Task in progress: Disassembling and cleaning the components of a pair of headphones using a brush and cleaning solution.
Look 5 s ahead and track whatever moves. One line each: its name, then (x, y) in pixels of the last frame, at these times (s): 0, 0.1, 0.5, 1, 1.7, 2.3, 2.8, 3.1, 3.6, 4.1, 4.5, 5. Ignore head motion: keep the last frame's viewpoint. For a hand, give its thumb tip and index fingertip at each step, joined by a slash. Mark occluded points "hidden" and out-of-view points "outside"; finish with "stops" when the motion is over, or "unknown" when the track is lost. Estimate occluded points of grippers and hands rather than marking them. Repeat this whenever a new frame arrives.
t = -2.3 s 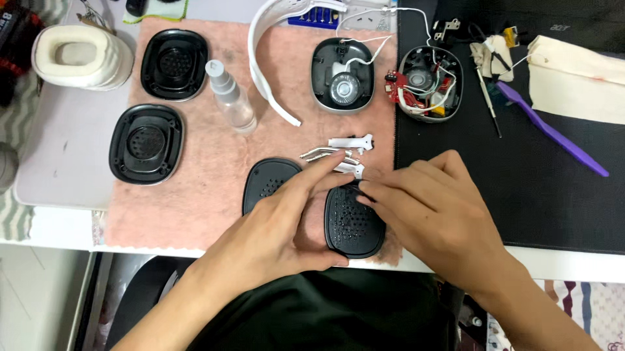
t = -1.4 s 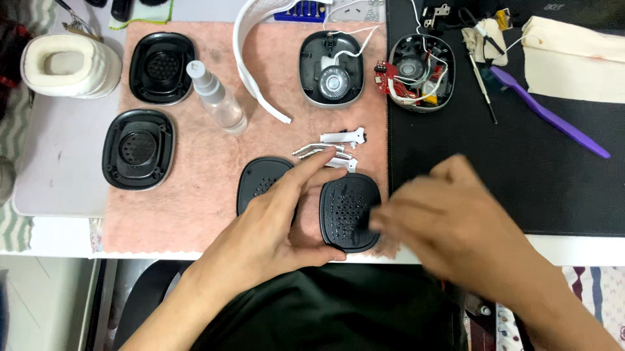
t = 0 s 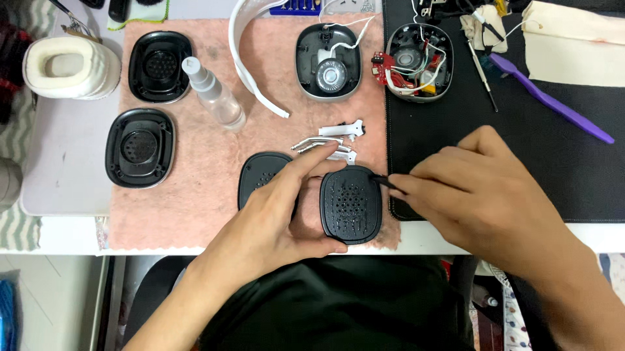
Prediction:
black perforated oval plate: (351, 205) (351, 205) (353, 205) (352, 205) (351, 205) (350, 204) (347, 204) (346, 204) (343, 205) (341, 207) (339, 209) (335, 209)
small black brush: (387, 182) (388, 224) (401, 194) (384, 233) (385, 164) (375, 171) (365, 180) (356, 174) (339, 191) (354, 197) (346, 193) (343, 239)
right hand: (400, 190)/(393, 179) (397, 235)/(390, 224) (401, 204)/(396, 187) (396, 248)/(382, 230) (390, 172)/(387, 159) (387, 173)/(377, 172) (376, 186)/(363, 179) (371, 179)/(357, 175) (342, 203)/(334, 187) (357, 198)/(346, 195) (345, 220)/(338, 199) (333, 255)/(332, 245)

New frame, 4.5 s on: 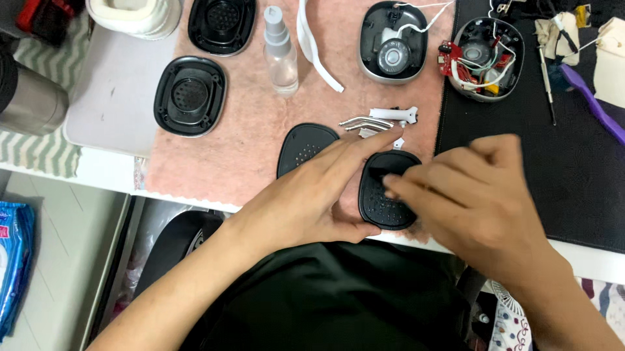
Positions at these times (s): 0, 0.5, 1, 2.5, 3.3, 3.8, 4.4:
black perforated oval plate: (390, 190) (387, 189) (389, 189) (405, 189) (229, 77) (217, 143) (227, 141)
small black brush: (385, 179) (373, 224) (387, 222) (470, 153) (470, 158) stops
left hand: (384, 236)/(398, 134) (386, 243)/(398, 137) (375, 241)/(401, 141) (382, 237)/(406, 140) (160, 108)/(233, 32) (190, 196)/(238, 137) (231, 172)/(235, 123)
right hand: (392, 203)/(388, 180) (374, 235)/(374, 225) (389, 231)/(393, 218) (485, 141)/(490, 151) (471, 151)/(487, 126) (299, 213)/(297, 147) (295, 183)/(304, 99)

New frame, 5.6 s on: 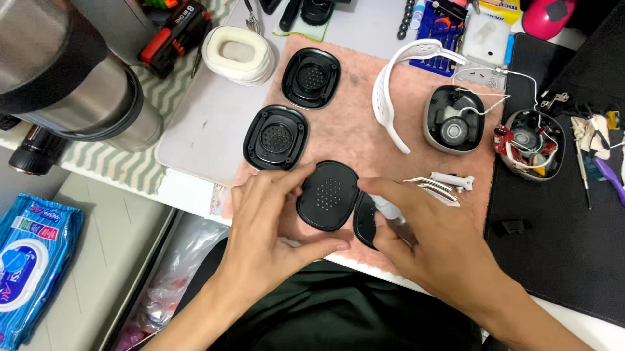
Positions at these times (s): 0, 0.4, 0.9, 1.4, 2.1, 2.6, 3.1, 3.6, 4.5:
black perforated oval plate: (327, 195) (325, 195) (319, 196) (326, 194) (334, 205) (336, 206) (327, 203) (327, 201) (329, 206)
small black brush: (511, 227) (511, 227) hidden hidden (521, 239) (368, 242) (343, 223) (342, 219) (344, 194)
small clear spray bottle: (390, 210) (408, 218) (455, 177) (361, 97) stops
left hand: (347, 248)/(316, 167) (270, 228)/(265, 210) (308, 224)/(297, 194) (328, 236)/(321, 156) (346, 245)/(297, 159) (341, 255)/(281, 155) (333, 256)/(287, 163) (333, 252)/(285, 158) (332, 253)/(292, 153)
right hand: (378, 224)/(365, 187) (390, 234)/(382, 189) (430, 200)/(458, 134) (343, 118)/(349, 56) (522, 249)/(529, 241) (377, 256)/(373, 240) (331, 236)/(336, 228) (339, 231)/(331, 213) (339, 213)/(339, 194)

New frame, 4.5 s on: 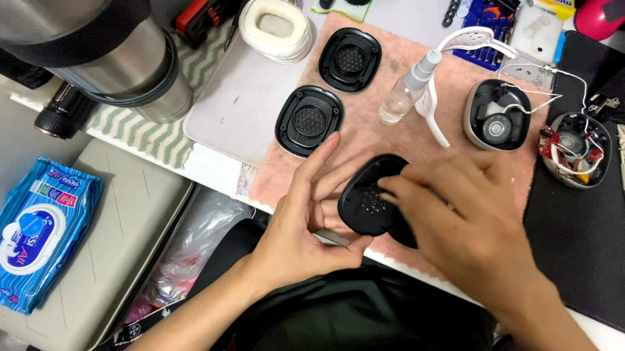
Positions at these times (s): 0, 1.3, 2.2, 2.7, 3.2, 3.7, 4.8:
black perforated oval plate: (372, 195) (385, 198) (346, 194) (322, 171) (327, 178) (336, 184) (329, 179)
small black brush: (379, 185) (420, 162) (384, 181) (336, 219) (365, 215) (372, 217) (334, 225)
left hand: (368, 245)/(337, 136) (369, 249)/(337, 129) (286, 160)/(345, 136) (278, 167)/(299, 117) (281, 169)/(310, 119) (292, 173)/(329, 128) (282, 167)/(326, 126)
right hand: (386, 204)/(385, 183) (444, 150)/(429, 155) (384, 183)/(390, 177) (331, 223)/(342, 232) (379, 231)/(375, 216) (372, 215)/(375, 212) (329, 231)/(338, 230)

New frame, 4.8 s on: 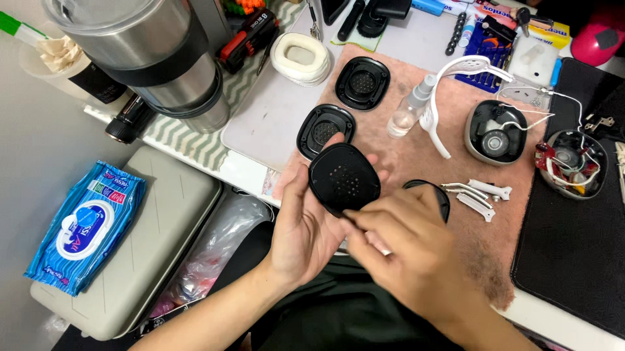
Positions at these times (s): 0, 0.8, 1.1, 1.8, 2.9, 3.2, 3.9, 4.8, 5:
black perforated oval plate: (344, 180) (348, 185) (351, 192) (354, 188) (359, 193) (363, 198) (349, 199) (348, 208) (350, 207)
small black brush: (347, 215) (366, 203) (406, 204) (353, 206) (387, 194) (399, 191) (416, 210) (388, 199) (403, 224)
left hand: (305, 168)/(342, 137) (313, 173)/(350, 144) (319, 179)/(360, 151) (326, 182)/(362, 154) (347, 192)/(364, 155) (350, 195)/(370, 159) (322, 171)/(371, 164) (318, 170)/(379, 182) (321, 170)/(379, 183)
right hand: (343, 221)/(350, 220) (369, 214)/(371, 207) (390, 190)/(402, 203) (356, 211)/(358, 208) (381, 199)/(404, 223) (394, 187)/(402, 202) (395, 194)/(404, 196) (397, 203)/(391, 190) (397, 227)/(404, 226)

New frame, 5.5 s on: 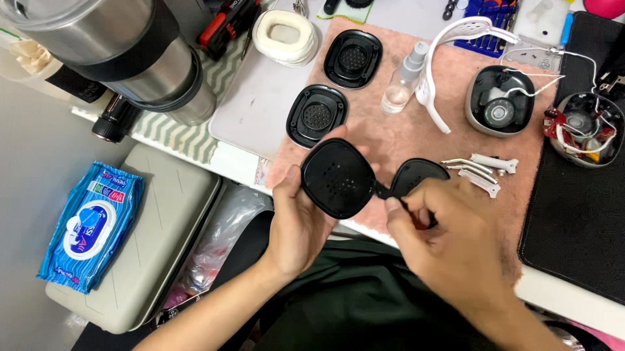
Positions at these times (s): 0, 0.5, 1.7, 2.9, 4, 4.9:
black perforated oval plate: (338, 178) (327, 185) (371, 143) stops
black perforated oval plate: (418, 182) (418, 182) (468, 183) (426, 193) (432, 197) (437, 195)
small black brush: (393, 197) (430, 219) (519, 197) (418, 209) (443, 193) (459, 178)
left hand: (297, 165)/(345, 135) (289, 152)/(349, 134) (436, 237)/(457, 149) (424, 244)/(429, 150) (425, 248)/(425, 147) (426, 248)/(425, 138)
right hand: (393, 202)/(418, 230) (426, 224)/(436, 229) (534, 205)/(535, 201) (423, 224)/(420, 209) (442, 200)/(451, 199) (471, 174)/(487, 187)

